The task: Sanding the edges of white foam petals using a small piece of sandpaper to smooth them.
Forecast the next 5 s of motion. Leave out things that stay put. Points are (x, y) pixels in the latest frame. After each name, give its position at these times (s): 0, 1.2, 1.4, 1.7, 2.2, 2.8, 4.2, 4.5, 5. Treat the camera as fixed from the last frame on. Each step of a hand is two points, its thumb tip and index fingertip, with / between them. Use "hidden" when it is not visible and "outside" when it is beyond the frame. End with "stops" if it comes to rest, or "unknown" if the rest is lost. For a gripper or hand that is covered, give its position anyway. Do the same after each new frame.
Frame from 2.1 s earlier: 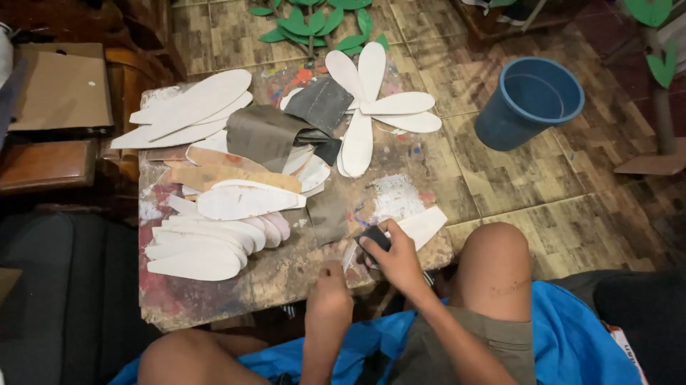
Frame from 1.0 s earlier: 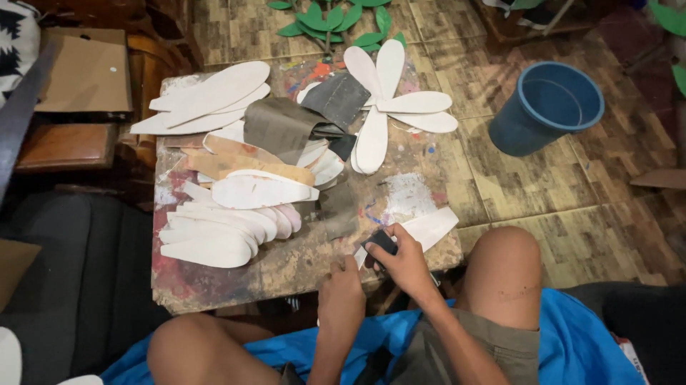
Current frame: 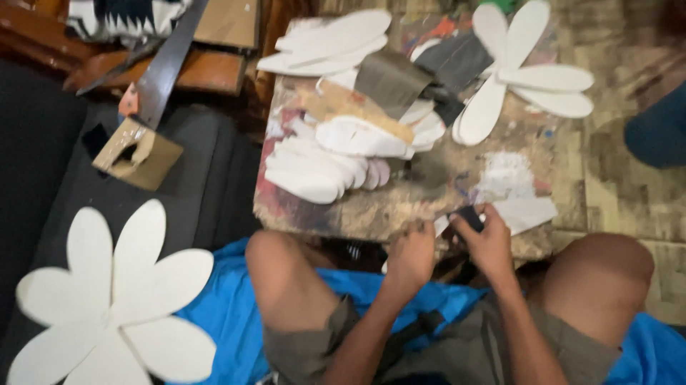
small black sandpaper piece: (466, 220) (471, 226) (470, 227) (470, 227) (470, 226) (454, 220) (453, 210) (453, 204) (456, 204)
white foam petal with tan stain: (437, 228) (440, 235) (439, 237) (441, 237) (440, 235) (428, 208) (419, 211) stops
left hand: (424, 250)/(424, 231) (428, 255)/(428, 237) (427, 257)/(425, 233) (431, 250)/(429, 231) (436, 244)/(431, 231) (432, 225)/(416, 194) (468, 294)/(469, 295) (460, 293)/(462, 294) unknown
right hand: (454, 217)/(466, 217) (457, 226)/(470, 223) (458, 230)/(469, 223) (459, 227)/(473, 228) (458, 225)/(469, 228) (459, 222)/(464, 213) (453, 218)/(457, 208) stops

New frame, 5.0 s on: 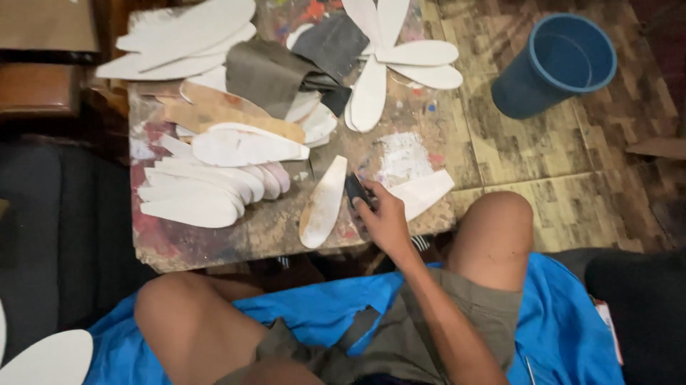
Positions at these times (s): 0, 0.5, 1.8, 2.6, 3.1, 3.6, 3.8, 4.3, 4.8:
small black sandpaper piece: (357, 190) (356, 199) (371, 186) (346, 209) (362, 197) (361, 198) (362, 198) (365, 197) (361, 202)
white foam petal with tan stain: (323, 203) (323, 203) (335, 211) (328, 220) stops
right hand: (357, 205)/(360, 189) (356, 211)/(359, 195) (363, 186)/(371, 178) (343, 207)/(354, 192) (355, 196)/(366, 186) (356, 197)/(366, 187) (354, 198)/(363, 188) (359, 196)/(369, 185) (354, 200)/(365, 189)

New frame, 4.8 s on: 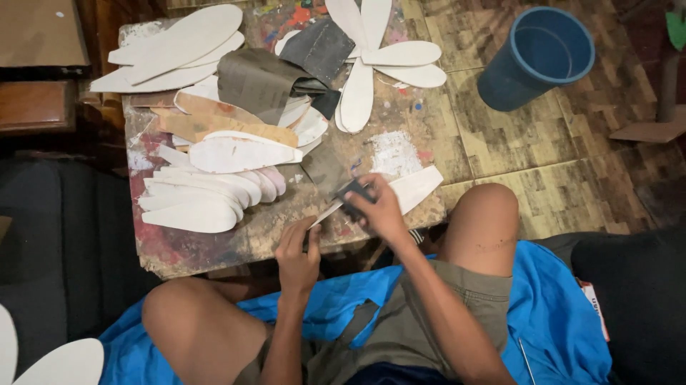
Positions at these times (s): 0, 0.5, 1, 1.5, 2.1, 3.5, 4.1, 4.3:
small black sandpaper piece: (355, 197) (354, 199) (356, 198) (355, 198) (355, 199) (357, 183) (351, 173) (347, 171)
white foam petal with tan stain: (327, 213) (326, 215) (327, 213) (327, 213) (328, 213) hidden (322, 193) (313, 190)
right hand: (348, 195)/(358, 184) (346, 199)/(359, 190) (347, 199)/(359, 192) (349, 199)/(359, 191) (348, 199)/(359, 191) (354, 190)/(367, 174) (352, 176)/(357, 162) (346, 176)/(352, 157)

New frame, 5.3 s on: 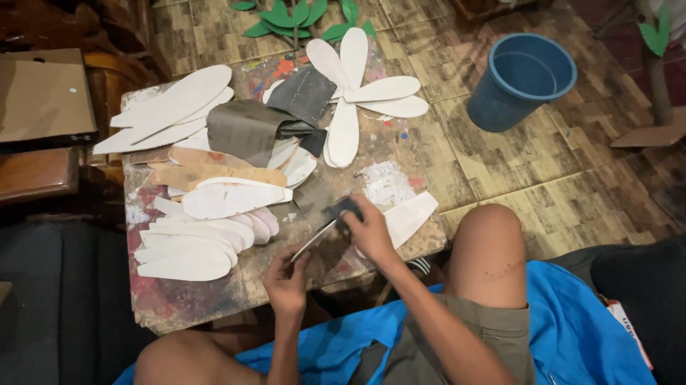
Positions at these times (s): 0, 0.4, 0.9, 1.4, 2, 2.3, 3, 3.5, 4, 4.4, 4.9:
small black sandpaper piece: (345, 210) (343, 210) (322, 222) (313, 161) (316, 167) (321, 164) (326, 166) (332, 146) (327, 154) (316, 173) (334, 159)
white foam petal with tan stain: (314, 240) (312, 241) (296, 242) (275, 201) (290, 192) (289, 195) (282, 202) (290, 207) (293, 186) (293, 192) (319, 202)
left hand: (305, 256)/(303, 247) (302, 256)/(297, 244) (278, 196)/(276, 189) (281, 169)/(277, 171) (295, 202)/(300, 166) (295, 189)/(307, 174) (283, 190)/(299, 180) (288, 196)/(311, 191) (295, 203)/(299, 174) (294, 209)/(300, 180) (322, 223)/(314, 198)
right hand: (341, 216)/(334, 206) (335, 214)/(340, 190) (310, 233)/(315, 212) (304, 169)/(299, 149) (303, 173)/(308, 167) (306, 166)/(315, 153) (312, 176)/(313, 146) (321, 150)/(319, 130) (318, 150)/(317, 161) (304, 171)/(312, 164) (325, 156)/(332, 150)

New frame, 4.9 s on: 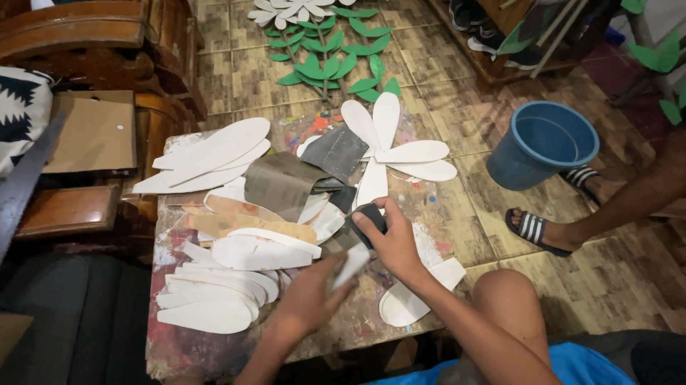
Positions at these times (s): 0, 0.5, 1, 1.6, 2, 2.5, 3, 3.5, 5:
small black sandpaper piece: (367, 222) (382, 247) (374, 273) (410, 240) (417, 240) (451, 215) (439, 214) (421, 219) (364, 255)
white foam petal with tan stain: (349, 265) (332, 283) (327, 251) (346, 236) (354, 237) (415, 265) (428, 286) (416, 284) (416, 284)
left hand: (350, 285)/(343, 258) (325, 255)/(332, 254) (298, 250)/(301, 244) (294, 252)/(309, 260) (289, 253)/(297, 252) (361, 284)/(363, 283) (372, 308)/(377, 304) (311, 270)/(303, 265) (235, 250)/(228, 230)
right hand: (359, 219)/(365, 214) (379, 229)/(382, 245) (363, 262)/(361, 273) (402, 217)/(404, 232) (411, 217)/(409, 227) (451, 191)/(449, 205) (438, 192)/(432, 204) (418, 199)/(417, 209) (363, 240)/(354, 244)

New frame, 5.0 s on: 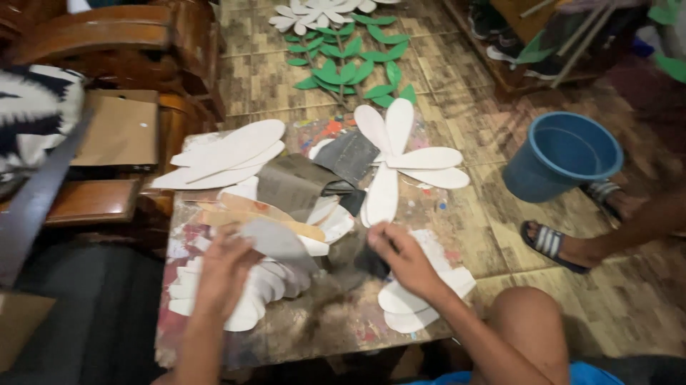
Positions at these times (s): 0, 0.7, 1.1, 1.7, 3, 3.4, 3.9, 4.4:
small black sandpaper piece: (374, 258) (366, 255) (379, 233) (362, 282) (365, 271) (359, 274) (355, 280) (367, 272)
white foam petal with reddish marks: (278, 245) (347, 258) (351, 276) (340, 285) (345, 281) (342, 284) (340, 284) (349, 278)
left hand: (248, 246)/(241, 226) (347, 282)/(344, 267) (334, 299)/(346, 288) (324, 295)/(337, 279) (333, 300)/(341, 280) (333, 301)/(338, 288) stops
right hand: (374, 243)/(364, 247) (364, 239)/(358, 241) (380, 239)/(376, 225) (371, 273)/(356, 243) (374, 280)/(364, 246) (369, 287)/(356, 249) (371, 281)/(351, 251) (378, 272)/(363, 243)

